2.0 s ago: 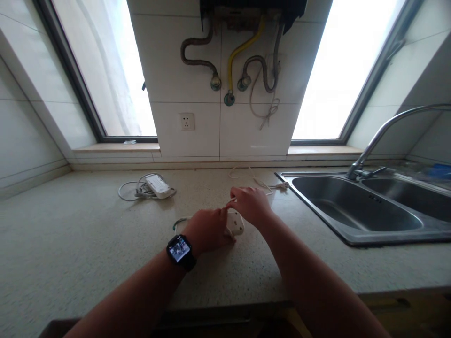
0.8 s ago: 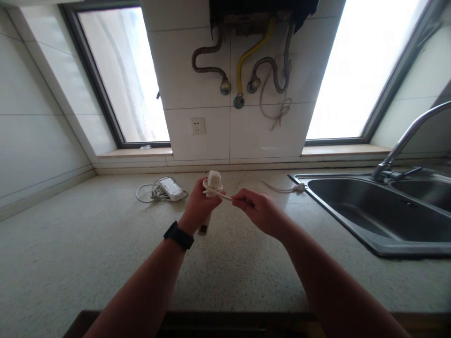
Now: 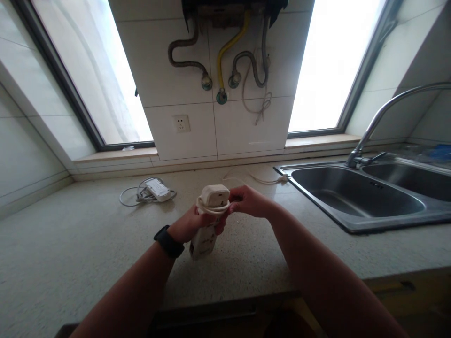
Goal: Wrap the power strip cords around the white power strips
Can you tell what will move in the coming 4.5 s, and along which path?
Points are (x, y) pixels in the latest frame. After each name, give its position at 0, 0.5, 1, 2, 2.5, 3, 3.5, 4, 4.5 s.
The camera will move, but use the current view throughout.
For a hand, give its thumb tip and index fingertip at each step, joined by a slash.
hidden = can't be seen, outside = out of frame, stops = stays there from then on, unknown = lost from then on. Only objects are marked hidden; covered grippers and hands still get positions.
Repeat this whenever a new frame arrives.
white power strip with cord: (209, 222) (210, 235) (210, 240) (223, 191) (218, 193) (218, 208) (217, 214) (215, 227) (219, 210)
left hand: (220, 218)/(227, 213) (216, 229)/(233, 233) (214, 213)/(229, 246) (221, 208)/(220, 186) (217, 216)/(219, 192) (217, 227)/(228, 201) (212, 233)/(229, 209) (203, 241)/(233, 226) (212, 218)/(223, 200)
right hand: (225, 211)/(226, 208) (234, 241)/(209, 192) (237, 248)/(208, 210) (220, 190)/(223, 187) (229, 196)/(225, 189) (234, 200)/(233, 197) (236, 208)/(233, 203) (246, 229)/(219, 188) (238, 216)/(226, 190)

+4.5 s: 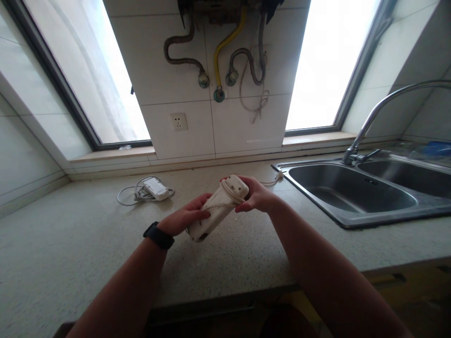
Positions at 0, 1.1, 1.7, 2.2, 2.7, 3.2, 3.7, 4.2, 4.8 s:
white power strip with cord: (217, 207) (213, 192) (211, 213) (210, 225) (212, 232) (219, 192) (213, 196) (212, 201) (216, 225)
left hand: (210, 215)/(221, 198) (213, 208)/(215, 189) (216, 213)/(222, 202) (212, 225)/(228, 218) (212, 230)/(232, 232) (224, 220)/(216, 183) (217, 210)/(219, 192) (217, 211)/(220, 197) (211, 237)/(231, 228)
right hand: (236, 213)/(224, 187) (223, 206)/(216, 189) (224, 204)/(222, 191) (239, 225)/(216, 189) (242, 238)/(213, 199) (223, 198)/(224, 184) (227, 189)/(224, 185) (233, 183)/(235, 190) (253, 223)/(220, 180)

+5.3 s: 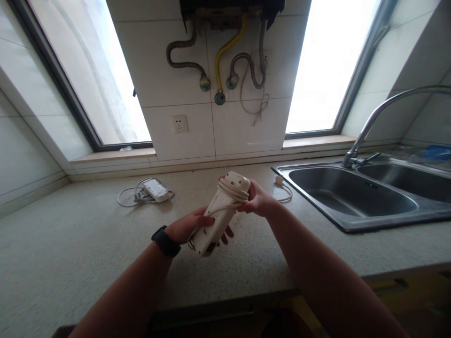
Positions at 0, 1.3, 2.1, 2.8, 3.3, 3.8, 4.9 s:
white power strip with cord: (219, 213) (216, 198) (217, 213) (213, 214) (213, 217) (214, 227) (219, 189)
left hand: (215, 221)/(231, 215) (222, 204)/(219, 189) (219, 219)/(226, 204) (215, 218)/(222, 207) (213, 223)/(222, 213) (209, 231)/(222, 225) (216, 209)/(217, 193)
right hand: (238, 213)/(223, 184) (227, 196)/(222, 180) (239, 214)/(226, 186) (236, 209)/(226, 175) (239, 218)/(224, 180) (246, 237)/(216, 199) (222, 198)/(222, 192)

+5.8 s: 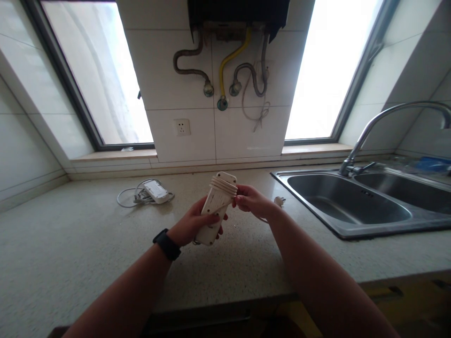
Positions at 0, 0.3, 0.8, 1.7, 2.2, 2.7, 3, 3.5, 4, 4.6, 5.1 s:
white power strip with cord: (215, 207) (214, 211) (219, 219) (224, 190) (217, 191) (215, 203) (214, 208) (216, 220) (219, 223) (224, 192) (217, 191)
left hand: (220, 219)/(223, 204) (217, 220)/(222, 208) (214, 228)/(228, 221) (229, 221)/(216, 185) (215, 208)/(213, 188) (222, 210)/(219, 195) (219, 214)/(221, 197) (216, 219)/(228, 216) (218, 212)/(235, 224) (225, 210)/(222, 195) (218, 210)/(217, 199)
right hand: (235, 199)/(232, 197) (238, 203)/(232, 196) (245, 223)/(221, 190) (222, 194)/(226, 182) (225, 202)/(221, 182) (228, 201)/(219, 189) (227, 200)/(220, 196) (232, 208)/(222, 190) (229, 211)/(217, 190) unknown

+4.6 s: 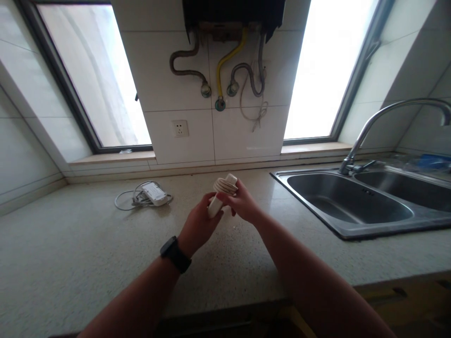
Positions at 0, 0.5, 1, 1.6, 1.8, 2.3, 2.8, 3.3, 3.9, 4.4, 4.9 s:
white power strip with cord: (221, 193) (214, 192) (210, 192) (204, 190) (206, 189) (212, 192) (208, 193) (207, 192) (199, 198) (207, 210) (219, 221)
left hand: (223, 212)/(219, 196) (216, 212)/(215, 201) (210, 208)/(205, 194) (205, 202)/(199, 191) (207, 203)/(201, 189) (209, 207)/(206, 187) (207, 207)/(203, 181) (210, 207)/(199, 177) (208, 203)/(203, 186) (211, 230)/(214, 204) (216, 246)/(225, 205)

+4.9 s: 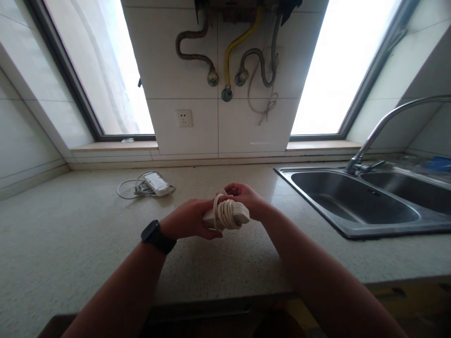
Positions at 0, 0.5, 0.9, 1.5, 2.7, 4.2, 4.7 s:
left hand: (220, 239)/(231, 199) (218, 231)/(227, 196) (217, 234)/(226, 206) (214, 228)/(223, 210) (217, 227)/(223, 191) (213, 205)/(220, 192) (210, 198)/(216, 203)

